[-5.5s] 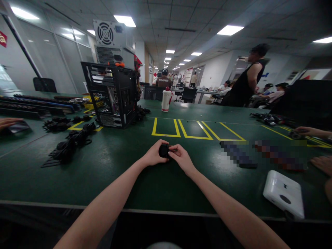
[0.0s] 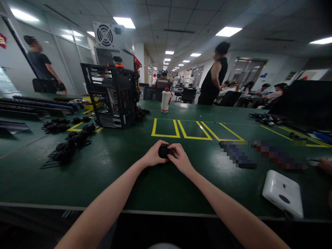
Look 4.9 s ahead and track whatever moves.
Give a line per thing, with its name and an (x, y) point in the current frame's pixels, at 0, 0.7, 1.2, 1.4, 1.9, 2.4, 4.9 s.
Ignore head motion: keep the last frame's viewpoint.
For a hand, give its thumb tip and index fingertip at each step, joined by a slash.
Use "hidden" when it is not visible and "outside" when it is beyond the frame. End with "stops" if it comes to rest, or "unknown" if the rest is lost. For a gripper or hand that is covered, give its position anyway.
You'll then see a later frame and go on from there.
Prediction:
small rounded black device: (163, 151) (163, 151) (163, 151) (163, 151) (163, 151) (163, 150) (74, 183)
left hand: (167, 161)/(169, 145) (167, 161)/(169, 145) (167, 160)/(169, 145) (167, 160)/(169, 145) (167, 160)/(168, 145) (167, 158)/(167, 143) (74, 189)/(86, 175)
right hand: (170, 155)/(169, 150) (170, 155)/(169, 149) (172, 158)/(166, 150) (173, 158)/(166, 150) (171, 152)/(168, 146) (172, 157)/(171, 148) (157, 199)/(170, 207)

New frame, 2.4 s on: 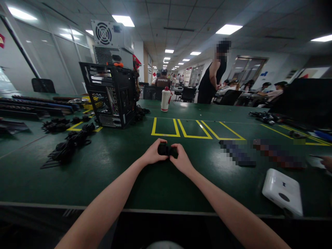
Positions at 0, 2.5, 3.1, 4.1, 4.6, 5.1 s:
small rounded black device: (163, 149) (73, 182) (169, 146) stops
left hand: (167, 157)/(167, 142) (74, 189)/(85, 174) (173, 153)/(173, 142) (174, 148)/(173, 136) (173, 147)/(172, 135) (173, 150)/(174, 137)
right hand: (172, 156)/(171, 146) (157, 197)/(170, 205) (172, 146)/(170, 144) (173, 148)/(171, 140) (171, 150)/(169, 139) (174, 150)/(171, 139)

